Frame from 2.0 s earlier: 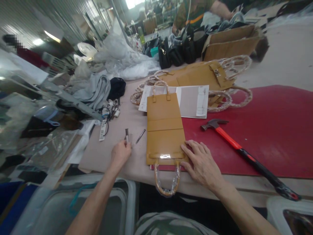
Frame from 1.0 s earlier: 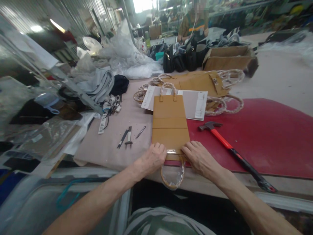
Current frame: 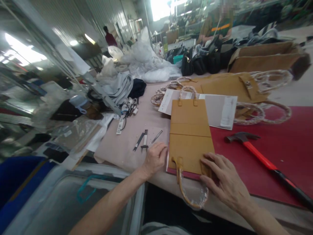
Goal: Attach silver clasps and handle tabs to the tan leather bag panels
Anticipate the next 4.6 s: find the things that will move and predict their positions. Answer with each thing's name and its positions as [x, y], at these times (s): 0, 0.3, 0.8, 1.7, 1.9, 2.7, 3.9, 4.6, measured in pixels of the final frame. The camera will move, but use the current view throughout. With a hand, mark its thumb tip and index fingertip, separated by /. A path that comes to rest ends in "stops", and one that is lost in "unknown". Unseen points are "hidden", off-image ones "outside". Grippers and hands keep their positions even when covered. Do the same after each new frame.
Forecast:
flat dark steel punch: [139, 142] [138, 143] [135, 144] [141, 136] [160, 138] [183, 152] [190, 154] [191, 154]
left hand: [164, 149]/[168, 148] [156, 137]/[154, 135] [142, 134]/[139, 136] [142, 137]/[139, 137] [161, 141]/[157, 137] [185, 158]/[184, 156] [190, 159]/[191, 158] [190, 159]/[193, 160]
right hand: [202, 174]/[201, 161] [202, 171]/[200, 155] [200, 169]/[198, 153] [199, 171]/[199, 155] [198, 171]/[199, 155] [198, 171]/[199, 155] stops

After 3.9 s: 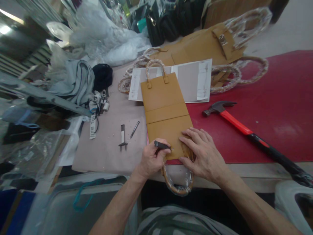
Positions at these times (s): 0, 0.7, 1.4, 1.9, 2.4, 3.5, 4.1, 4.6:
red and black claw hammer: [249, 133] [249, 133] [251, 132] [261, 141] [227, 173] [243, 139] stops
flat dark steel punch: [162, 146] [163, 145] [164, 148] [163, 149] [161, 154] [159, 143] [166, 150] [168, 149]
left hand: [168, 148]/[169, 147] [168, 148]/[171, 147] [170, 151]/[171, 149] [170, 150]/[171, 150] [170, 150]/[172, 150] [165, 147]/[167, 147] [171, 150]/[173, 149] [173, 149]/[175, 148]
right hand: [181, 157]/[180, 140] [180, 157]/[180, 141] [253, 136]/[259, 139] [231, 150]/[240, 161] [235, 184]/[244, 188] [184, 154]/[180, 137] stops

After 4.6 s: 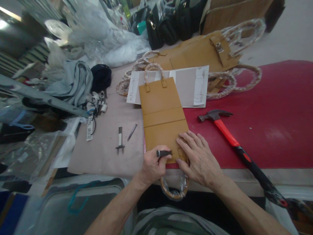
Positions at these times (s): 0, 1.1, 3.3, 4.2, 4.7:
red and black claw hammer: [236, 145] [236, 145] [234, 189] [196, 143] [197, 141]
flat dark steel punch: [164, 153] [166, 148] [168, 153] [133, 134] [132, 146]
left hand: [169, 153]/[171, 153] [170, 152]/[173, 152] [171, 154]/[174, 153] [138, 136]/[139, 139] [134, 131]/[134, 132]
right hand: [179, 158]/[176, 141] [179, 157]/[178, 142] [238, 197]/[253, 199] [189, 142]/[193, 145] [189, 141]/[195, 146]

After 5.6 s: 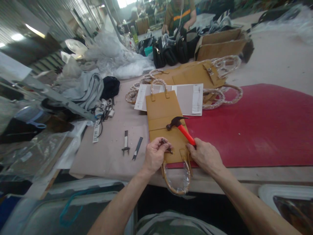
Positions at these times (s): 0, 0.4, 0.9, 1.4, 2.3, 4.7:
tan leather bag panel with white backing and silver clasp: [179, 99] [179, 99] [179, 99] [179, 99] [179, 99] [168, 102]
red and black claw hammer: [195, 144] [195, 145] [240, 153] [213, 168] [232, 147] [232, 147]
thin round steel punch: [166, 146] [173, 154] [173, 148] [172, 150] [178, 161] [125, 135]
left hand: [171, 143]/[168, 143] [172, 152]/[176, 153] [173, 151]/[176, 153] [173, 151]/[177, 152] [173, 153]/[176, 155] [139, 152]/[140, 147]
right hand: [189, 144]/[193, 148] [189, 144]/[193, 147] [220, 158]/[230, 168] [217, 171]/[225, 177] [181, 163]/[179, 148] [216, 100]/[217, 102]

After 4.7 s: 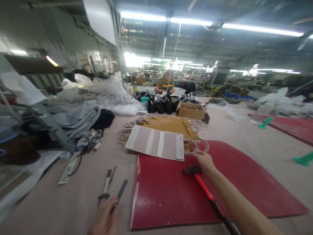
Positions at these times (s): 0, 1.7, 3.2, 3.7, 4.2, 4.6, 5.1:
tan leather bag panel with white backing and silver clasp: [156, 143] [154, 180] [157, 169] stops
two-pronged steel punch: [106, 186] [106, 186] [106, 186] [106, 177] [106, 183] [109, 186] [128, 198]
flat dark steel punch: [121, 192] [121, 192] [122, 185] [118, 192] stops
left hand: [125, 200]/[126, 193] [146, 158]/[143, 149] [123, 194]/[119, 191] [108, 180]/[107, 182] [105, 192]/[100, 195] [113, 193]/[110, 191] [136, 204]/[137, 201]
right hand: [192, 149]/[193, 150] outside [163, 215]/[158, 195] [159, 217]/[157, 195] [160, 218]/[158, 195] [158, 219]/[158, 195] [157, 219]/[158, 195]

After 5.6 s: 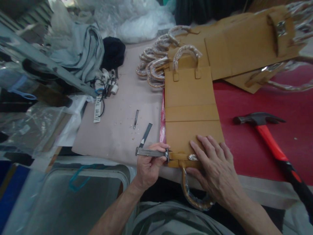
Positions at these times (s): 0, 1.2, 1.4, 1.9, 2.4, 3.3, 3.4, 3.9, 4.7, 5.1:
two-pronged steel punch: [152, 153] [156, 152] [160, 153] [164, 155] [159, 149] [160, 149] [161, 150] [167, 149] [164, 154] [167, 154]
left hand: [165, 156]/[166, 152] [169, 155]/[170, 151] [171, 157]/[173, 153] [174, 156]/[176, 153] [169, 154]/[172, 152] [171, 153]/[172, 151] [172, 154]/[173, 152] [176, 154]/[179, 153] [175, 158]/[177, 155] [176, 158]/[178, 155]

